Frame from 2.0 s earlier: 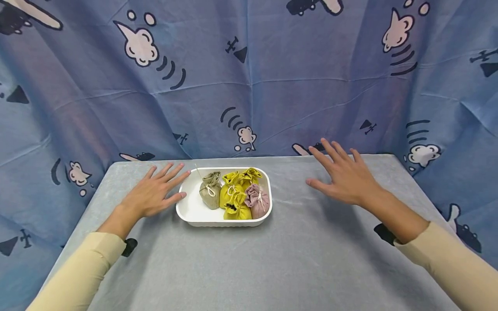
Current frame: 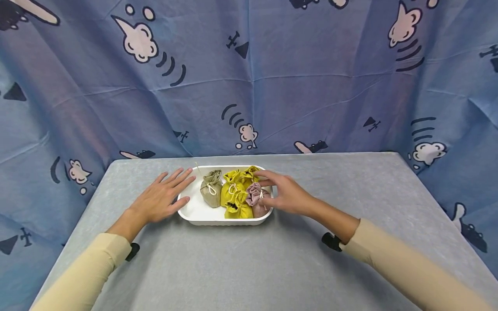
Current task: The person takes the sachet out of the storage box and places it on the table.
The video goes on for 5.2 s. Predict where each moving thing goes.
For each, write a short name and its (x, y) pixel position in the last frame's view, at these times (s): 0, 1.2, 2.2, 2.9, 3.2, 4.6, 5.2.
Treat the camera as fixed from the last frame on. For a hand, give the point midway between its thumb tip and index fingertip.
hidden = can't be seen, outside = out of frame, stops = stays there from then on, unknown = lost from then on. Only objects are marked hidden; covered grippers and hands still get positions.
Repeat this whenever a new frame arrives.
pink drawstring sachet: (259, 200) (257, 201) (259, 195) (277, 176) (287, 176) (307, 178) (304, 178)
right hand: (264, 188) (259, 193) (263, 180) (282, 162) (293, 162) (318, 167) (312, 164)

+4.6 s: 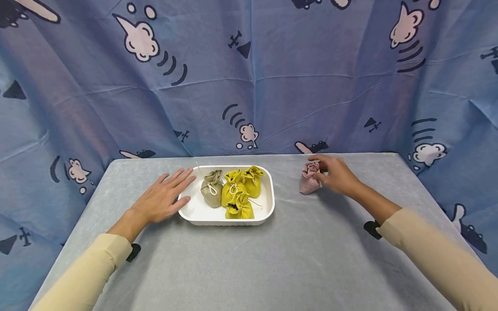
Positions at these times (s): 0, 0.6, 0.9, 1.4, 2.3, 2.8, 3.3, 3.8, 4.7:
yellow drawstring sachet: (253, 182) (253, 182) (253, 182) (253, 182) (253, 182) (253, 182) (252, 182) (254, 183) (259, 171)
right hand: (318, 168) (313, 165) (300, 162) (280, 168) (262, 170) (258, 170) (256, 172) (258, 172) (265, 157)

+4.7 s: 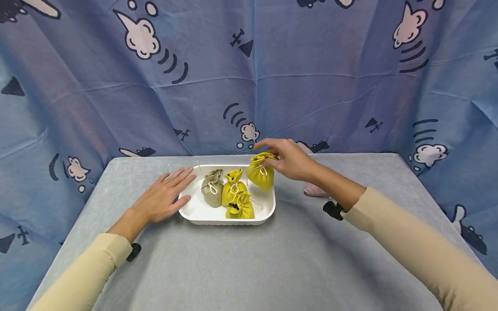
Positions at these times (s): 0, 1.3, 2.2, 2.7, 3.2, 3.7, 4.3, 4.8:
yellow drawstring sachet: (261, 172) (295, 169) (296, 174) stops
right hand: (266, 157) (302, 153) (303, 159) (298, 154) (279, 167) (260, 183) (244, 199) (242, 203)

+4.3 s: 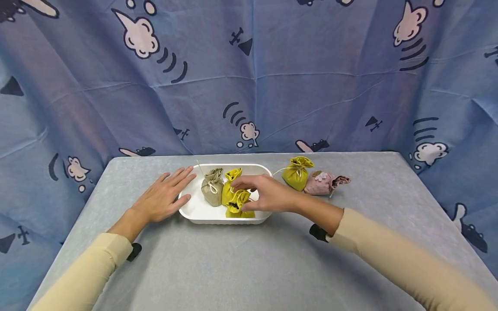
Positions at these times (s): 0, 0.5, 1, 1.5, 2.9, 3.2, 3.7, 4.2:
yellow drawstring sachet: (240, 206) (240, 206) (240, 207) (241, 203) (277, 163) (283, 167) (287, 170) (287, 178)
right hand: (244, 198) (242, 202) (244, 201) (244, 195) (284, 153) (290, 155) (293, 158) (291, 166)

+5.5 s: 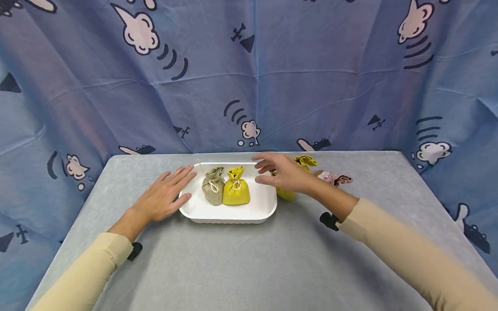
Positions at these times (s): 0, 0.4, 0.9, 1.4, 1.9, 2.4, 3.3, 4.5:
yellow drawstring sachet: (236, 188) (236, 188) (236, 188) (235, 188) (235, 189) (240, 190) (260, 175) (310, 189)
right hand: (262, 170) (247, 171) (243, 171) (237, 174) (239, 175) (243, 175) (263, 159) (315, 170)

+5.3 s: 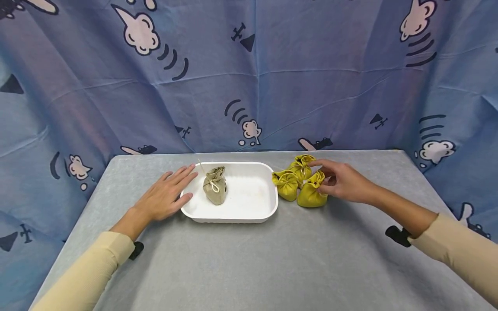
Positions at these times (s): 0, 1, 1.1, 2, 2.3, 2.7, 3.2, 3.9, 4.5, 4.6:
beige drawstring sachet: (215, 187) (215, 187) (215, 187) (215, 187) (215, 187) (215, 187) (213, 187) (219, 190) (227, 186) (230, 184)
right hand: (320, 177) (270, 161) (264, 161) (230, 167) (227, 167) (222, 170) (216, 177) (224, 181) (235, 177) (237, 175)

